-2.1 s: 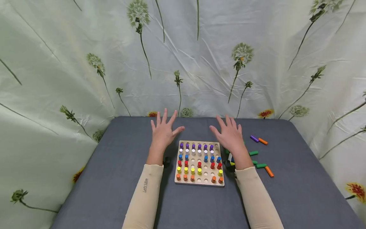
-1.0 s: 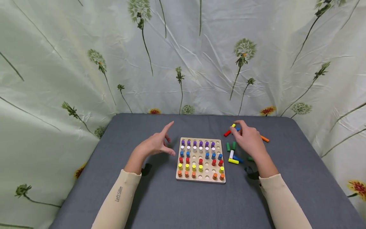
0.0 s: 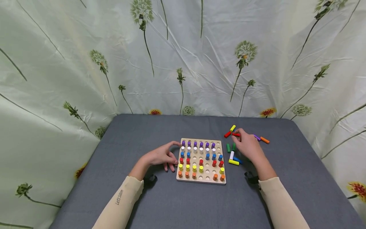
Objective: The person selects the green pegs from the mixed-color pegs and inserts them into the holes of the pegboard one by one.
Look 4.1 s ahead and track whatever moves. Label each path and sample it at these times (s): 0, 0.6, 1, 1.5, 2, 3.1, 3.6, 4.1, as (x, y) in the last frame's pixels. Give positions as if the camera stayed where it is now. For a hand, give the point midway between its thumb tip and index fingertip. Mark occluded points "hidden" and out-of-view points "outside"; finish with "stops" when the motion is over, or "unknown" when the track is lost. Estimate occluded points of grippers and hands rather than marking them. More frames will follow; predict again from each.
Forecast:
green peg: (228, 148) (228, 148) (228, 148) (229, 142) (227, 141) (215, 134) (203, 130) (189, 132)
right hand: (233, 136) (229, 141) (228, 147) (227, 148) (226, 144) (213, 136) (202, 132) (188, 134)

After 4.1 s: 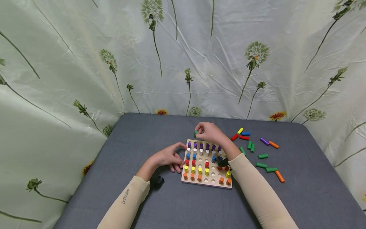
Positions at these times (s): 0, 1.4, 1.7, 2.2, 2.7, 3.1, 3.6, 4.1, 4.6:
green peg: (196, 134) (190, 139) stops
green peg: (242, 151) (242, 151) (242, 151) (242, 151) (242, 151) (242, 151) (242, 151) (242, 151) (239, 144)
right hand: (195, 135) (189, 140) (191, 138) (210, 136) (229, 136) (236, 137) (242, 143) (242, 152) (237, 151)

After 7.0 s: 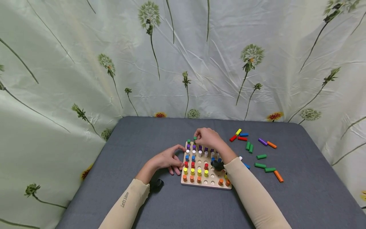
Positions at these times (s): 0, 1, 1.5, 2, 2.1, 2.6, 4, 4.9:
green peg: (251, 148) (251, 148) (251, 148) (251, 148) (251, 148) (251, 148) (251, 148) (243, 139)
right hand: (194, 141) (193, 144) (198, 138) (225, 130) (228, 130) (241, 132) (256, 151) (242, 142)

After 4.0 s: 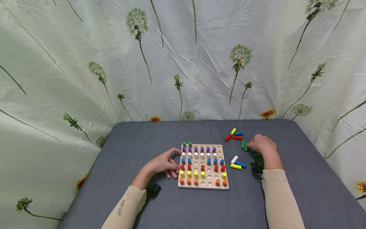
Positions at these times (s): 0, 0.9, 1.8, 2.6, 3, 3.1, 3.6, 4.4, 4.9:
green peg: (246, 148) (237, 138) (223, 134) (205, 135) (199, 137) (198, 138) (196, 141) stops
right hand: (251, 149) (237, 141) (222, 137) (204, 138) (198, 140) (197, 140) (194, 143) (194, 145) (195, 146)

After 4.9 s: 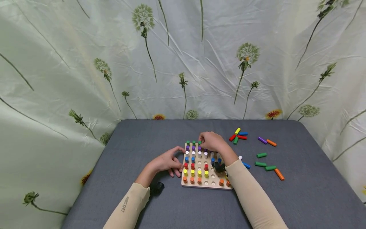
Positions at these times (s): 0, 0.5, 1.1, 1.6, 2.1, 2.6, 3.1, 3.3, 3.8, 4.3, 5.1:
green peg: (236, 141) (236, 141) (236, 141) (236, 141) (236, 141) (236, 141) (236, 141) (236, 141) (236, 138) (233, 135) (219, 134)
right hand: (199, 146) (199, 142) (207, 136) (221, 132) (231, 131) (235, 134) (238, 139) (238, 140) (236, 142) (233, 138) (219, 135)

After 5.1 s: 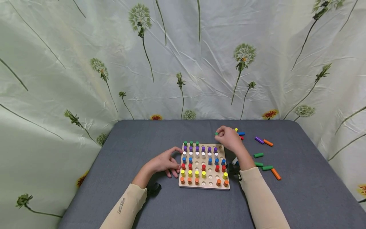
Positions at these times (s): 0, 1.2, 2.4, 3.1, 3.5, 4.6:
green peg: (217, 134) (204, 141) stops
right hand: (216, 135) (202, 142) (202, 145) (207, 139) (218, 134) (256, 145)

